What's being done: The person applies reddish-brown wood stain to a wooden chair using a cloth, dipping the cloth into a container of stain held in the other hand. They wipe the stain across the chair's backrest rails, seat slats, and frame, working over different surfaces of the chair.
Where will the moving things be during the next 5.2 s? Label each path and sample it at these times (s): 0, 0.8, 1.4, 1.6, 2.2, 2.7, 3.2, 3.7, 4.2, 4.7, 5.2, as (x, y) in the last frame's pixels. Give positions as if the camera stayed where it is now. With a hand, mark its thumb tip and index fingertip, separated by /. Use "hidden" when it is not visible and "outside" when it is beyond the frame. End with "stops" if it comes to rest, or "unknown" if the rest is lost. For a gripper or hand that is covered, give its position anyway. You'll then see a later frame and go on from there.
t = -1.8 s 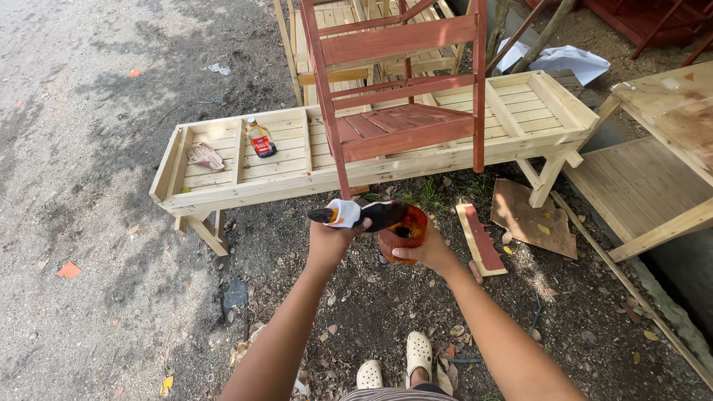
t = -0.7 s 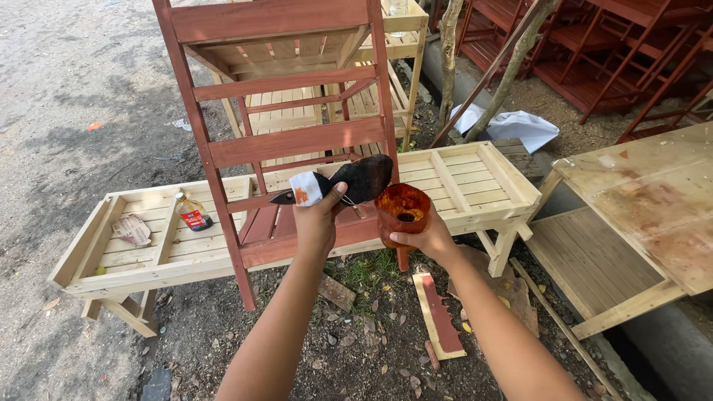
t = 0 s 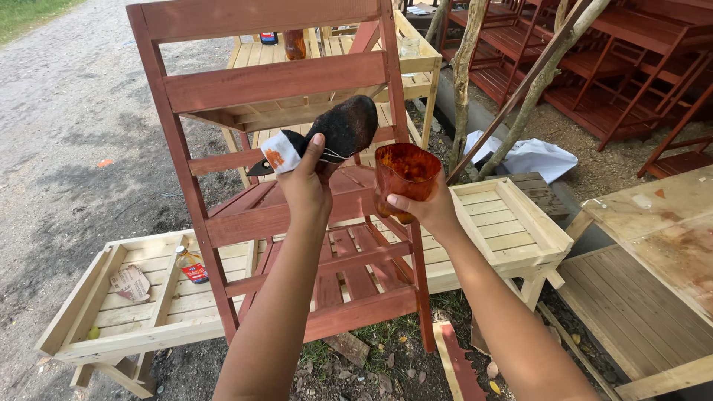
black paintbrush wrapped with white cloth: (314, 140) (299, 29) (103, 45) (180, 24) outside (150, 23) (149, 22) (107, 2) (335, 11) (260, 13) (327, 12)
amber cut plastic bottle cup of stain: (407, 180) (390, 135) (365, 137) (376, 131) (416, 130) (370, 135) (374, 129) (380, 122) (403, 108) (391, 115) (394, 115)
left hand: (318, 138)/(306, 135) (306, 16)/(295, 22) (122, 32)/(104, 33) (180, 33)/(162, 9) outside (164, 14)/(151, 16) (158, 23)/(138, 9) outside (342, 24)/(333, 6) (272, 10)/(260, 7) (337, 18)/(326, 7)
right hand: (392, 198)/(414, 158) (384, 150)/(393, 116) (363, 151)/(368, 117) (371, 147)/(377, 112) (413, 145)/(421, 113) (364, 151)/(371, 115) (370, 144)/(375, 111) (377, 140)/(383, 106) (393, 125)/(407, 88) (382, 130)/(397, 99) (384, 130)/(397, 98)

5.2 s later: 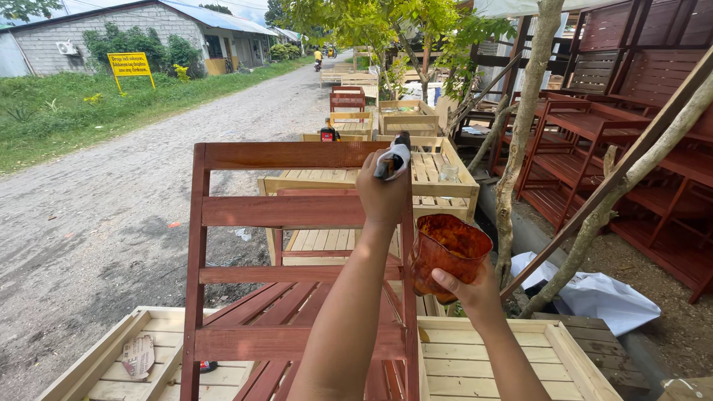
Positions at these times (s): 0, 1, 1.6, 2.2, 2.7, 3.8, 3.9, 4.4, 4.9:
black paintbrush wrapped with white cloth: (396, 156) (337, 178) (386, 179) (383, 169) (390, 177) (368, 146) (350, 143) (251, 141) (268, 134)
amber cut plastic bottle cup of stain: (450, 256) (452, 276) (490, 272) (450, 271) (444, 276) (427, 271) (427, 269) (396, 243) (365, 231)
left hand: (404, 161)/(395, 153) (346, 171)/(335, 170) (382, 171)/(378, 173) (383, 162)/(382, 167) (391, 170)/(385, 170) (376, 136)/(370, 148) (356, 133)/(350, 145) (262, 135)/(251, 138) (273, 134)/(266, 133)
right hand: (437, 272)/(454, 237) (436, 290)/(461, 256) (473, 289)/(498, 254) (436, 291)/(457, 254) (429, 294)/(451, 253) (411, 289)/(436, 250) (411, 286)/(435, 248) (376, 262)/(402, 227) (347, 252)/(373, 217)

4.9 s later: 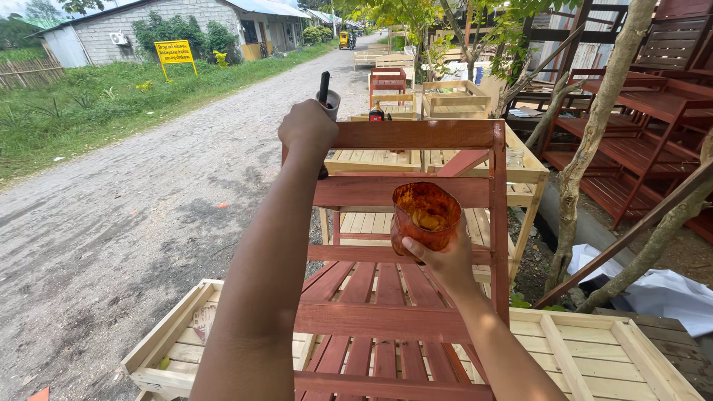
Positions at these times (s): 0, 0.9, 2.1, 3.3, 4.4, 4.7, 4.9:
black paintbrush wrapped with white cloth: (324, 120) (327, 169) (459, 129) (333, 214) (361, 198) (277, 193) (376, 189)
amber cut plastic bottle cup of stain: (424, 219) (412, 230) (441, 236) (501, 250) (523, 297) (503, 299) (500, 292)
left hand: (329, 120)/(322, 119) (338, 167)/(336, 171) (474, 139)/(455, 124) (338, 222)/(331, 210) (369, 198)/(359, 193) (286, 190)/(275, 188) (398, 195)/(382, 182)
right hand: (406, 241)/(432, 205) (395, 260)/(413, 219) (424, 263)/(438, 225) (476, 269)/(505, 241) (494, 322)/(523, 286) (474, 327)/(507, 288) (472, 317)/(503, 281)

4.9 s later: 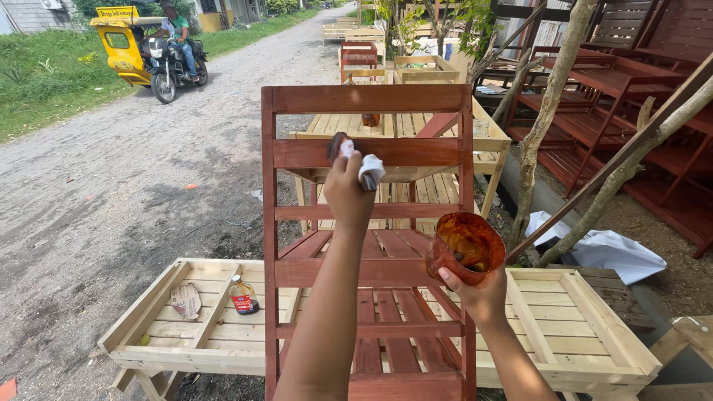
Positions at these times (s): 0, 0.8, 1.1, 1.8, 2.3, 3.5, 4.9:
black paintbrush wrapped with white cloth: (354, 160) (304, 164) (279, 176) (445, 175) (309, 162) (369, 166) (457, 103)
amber cut plastic bottle cup of stain: (466, 248) (439, 235) (439, 237) (479, 268) (465, 253) (467, 266) (517, 266)
left hand: (374, 166)/(359, 153) (317, 169)/(309, 156) (289, 180)/(282, 167) (457, 187)/(452, 166) (319, 160)/(309, 160) (374, 172)/(368, 157) (467, 113)/(459, 96)
right hand: (442, 271)/(469, 239) (420, 254)/(450, 223) (419, 257)/(451, 226) (454, 284)/(477, 260) (441, 271)/(469, 243) (445, 283)/(467, 256) (491, 283)/(521, 256)

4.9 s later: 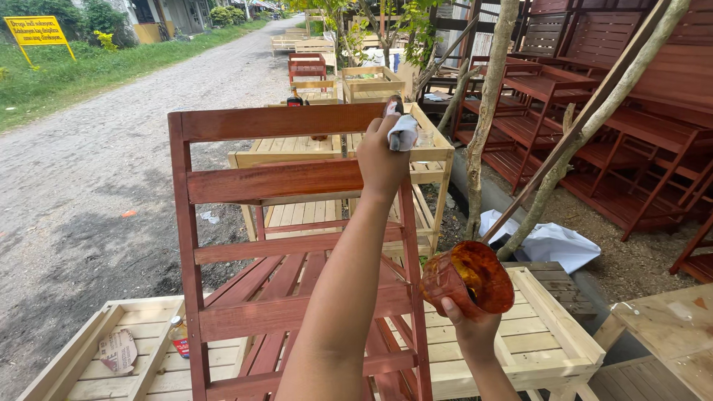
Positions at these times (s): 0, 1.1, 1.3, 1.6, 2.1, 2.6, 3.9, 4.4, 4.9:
black paintbrush wrapped with white cloth: (398, 123) (203, 113) (265, 115) (300, 213) (375, 254) (200, 270) (383, 260) (353, 256) (338, 256)
amber cut plastic bottle cup of stain: (468, 280) (419, 286) (430, 295) (444, 306) (430, 310) (396, 297) (443, 308) (478, 316) (449, 311)
left hand: (408, 132)/(399, 116) (214, 117)/(207, 112) (280, 119)/(266, 111) (316, 212)/(303, 206) (381, 259)/(373, 241) (209, 270)/(195, 262) (405, 277)/(388, 251) (367, 254)/(358, 250) (344, 260)/(335, 248)
right hand: (445, 299)/(471, 268) (394, 308)/(418, 276) (406, 318)/(429, 286) (423, 328)/(444, 300) (411, 332)/(433, 299) (375, 323)/(401, 286) (419, 325)/(450, 296) (450, 333)/(481, 308) (421, 328)/(448, 301)

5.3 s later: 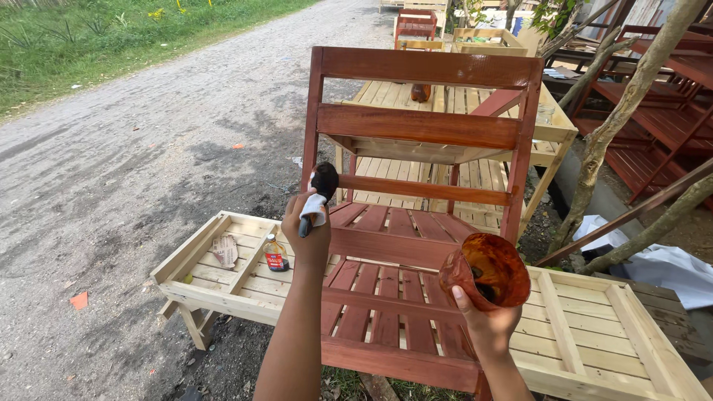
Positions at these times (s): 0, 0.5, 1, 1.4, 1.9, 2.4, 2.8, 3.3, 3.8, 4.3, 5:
black paintbrush wrapped with white cloth: (317, 198) (353, 207) (317, 185) (308, 157) (336, 160) (360, 149) (316, 157) (298, 195) (298, 238) (280, 238) (269, 242)
amber cut plastic bottle cup of stain: (486, 273) (468, 259) (459, 257) (428, 253) (438, 261) (442, 274) (443, 274) (408, 271) (400, 277) (393, 270) (373, 291)
left hand: (321, 204)/(315, 191) (364, 218)/(358, 202) (325, 190)/(314, 177) (316, 158)/(312, 147) (329, 172)/(328, 156) (369, 164)/(361, 151) (324, 173)/(317, 157) (300, 201)/(298, 189) (311, 252)/(296, 226) (291, 241)/(280, 225) (284, 244)/(271, 231)
right hand: (456, 289)/(491, 262) (439, 276)/(471, 254) (429, 274)/(458, 252) (403, 279)/(430, 241) (415, 289)/(438, 246) (414, 296)/(443, 256) (416, 293)/(448, 253) (388, 302)/(416, 246) (383, 309)/(408, 248) (382, 291)/(404, 242) (371, 296)/(384, 264)

